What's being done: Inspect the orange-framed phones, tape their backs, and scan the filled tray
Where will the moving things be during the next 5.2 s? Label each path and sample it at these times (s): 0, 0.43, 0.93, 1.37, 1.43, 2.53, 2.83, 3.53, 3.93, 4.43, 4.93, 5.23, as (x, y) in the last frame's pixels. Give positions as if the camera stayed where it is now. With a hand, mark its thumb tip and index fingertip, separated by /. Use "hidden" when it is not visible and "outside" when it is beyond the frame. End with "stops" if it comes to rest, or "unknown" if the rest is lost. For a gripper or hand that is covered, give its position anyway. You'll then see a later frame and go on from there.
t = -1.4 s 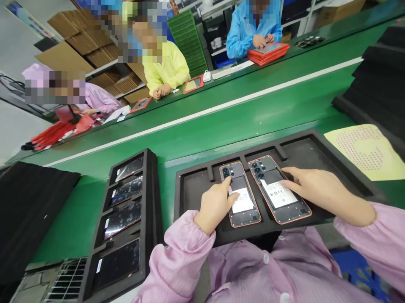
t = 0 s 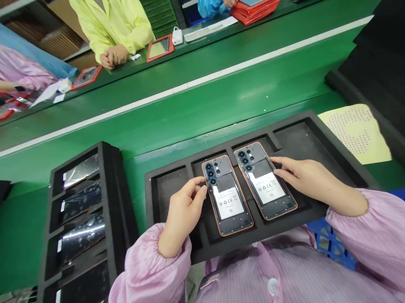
orange-framed phone: (227, 194) (228, 196) (228, 196) (224, 192) (223, 191) (216, 196) (184, 196) (245, 250) (230, 201) (223, 201) (229, 235) (228, 243)
orange-framed phone: (265, 181) (267, 181) (263, 179) (259, 177) (259, 177) (271, 185) (222, 218) (238, 250) (238, 204) (227, 203) (217, 210) (218, 256)
left hand: (204, 186)/(206, 181) (187, 190)/(196, 191) (195, 194)/(204, 197) (200, 189)/(206, 185) (199, 186)/(204, 182) (204, 197)/(194, 169) (185, 211)/(189, 186) outside/(213, 269) (207, 160)/(212, 146) (208, 159)/(214, 152) (208, 174)/(211, 159) (220, 268)/(226, 231)

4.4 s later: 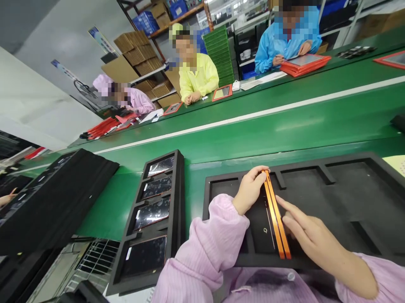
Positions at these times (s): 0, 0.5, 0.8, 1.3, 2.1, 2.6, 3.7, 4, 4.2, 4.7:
orange-framed phone: (272, 215) (282, 242) (286, 241) (296, 266) (300, 264) (270, 208) (266, 217) (268, 217) (267, 217) (282, 219)
orange-framed phone: (280, 215) (277, 212) (286, 236) (291, 252) (291, 249) (277, 211) (280, 217) (279, 217) (279, 217) (303, 230)
left hand: (264, 174)/(270, 170) (270, 183)/(273, 173) (284, 252)/(288, 226) (283, 255)/(294, 243) (282, 252)/(295, 239) (281, 212)/(278, 219) (265, 185)/(260, 172) (267, 190)/(261, 171) (267, 191)/(261, 171) (288, 214)/(268, 185)
right hand: (284, 214)/(269, 197) (302, 225)/(283, 227) (298, 250)/(290, 236) (307, 251)/(292, 253) (303, 250)/(288, 250) (305, 205)/(290, 194) (266, 181)/(262, 174) (267, 184)/(261, 174) (267, 186)/(261, 174) (268, 184)/(266, 167)

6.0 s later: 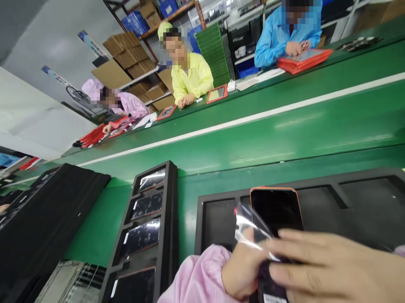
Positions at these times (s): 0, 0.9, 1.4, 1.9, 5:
orange-framed phone: (278, 231) (296, 253) (358, 231) (349, 268) hidden
orange-framed phone: (297, 206) (256, 203) (266, 228) (294, 258) hidden
left hand: (281, 237)/(281, 233) (278, 230)/(280, 220) (275, 228)/(267, 219) (309, 269)/(301, 249) unknown

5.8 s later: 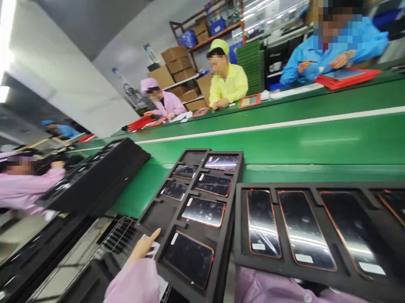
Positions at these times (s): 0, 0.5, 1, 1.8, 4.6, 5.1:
orange-framed phone: hidden (302, 226) (302, 226) (284, 223) (303, 221) (303, 221)
orange-framed phone: hidden (351, 230) (356, 232) (341, 217) stops
beige tape strip: hidden hidden hidden (274, 197) (288, 202) (288, 202)
left hand: (156, 224)/(153, 229) (275, 217)/(268, 196) (251, 207)/(244, 187) (279, 204)/(264, 183) (263, 260)/(259, 230) (264, 231)/(253, 217)

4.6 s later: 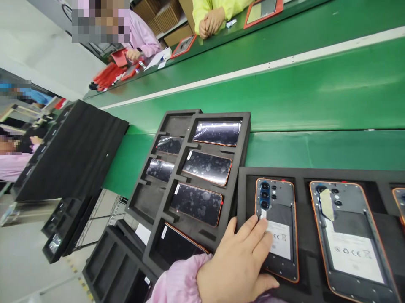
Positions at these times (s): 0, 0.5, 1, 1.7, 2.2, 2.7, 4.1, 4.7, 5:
beige tape strip: (327, 204) (327, 204) (327, 204) (328, 203) (332, 227) (324, 225) (330, 200) stops
left hand: (277, 283)/(271, 235) (280, 244)/(263, 217) (341, 275)/(319, 244) (351, 289)/(322, 239) (356, 287)/(330, 234) (353, 286)/(324, 238) outside outside outside

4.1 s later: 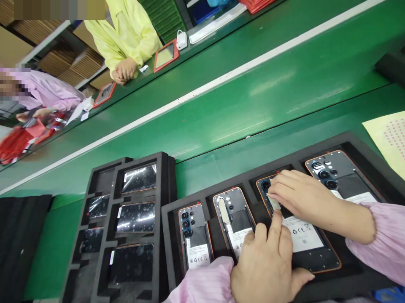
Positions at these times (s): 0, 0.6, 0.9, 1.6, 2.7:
beige tape strip: (274, 202) (282, 214) (273, 198) (270, 193) (270, 193)
left hand: (317, 276)/(283, 225) (318, 276)/(286, 223) (317, 275)/(284, 223) (324, 263)/(288, 213) (311, 257)/(285, 210)
right hand: (271, 190)/(273, 197) (293, 227)/(280, 216) (261, 178)/(267, 178) (270, 171)/(276, 178) (291, 152)/(288, 150)

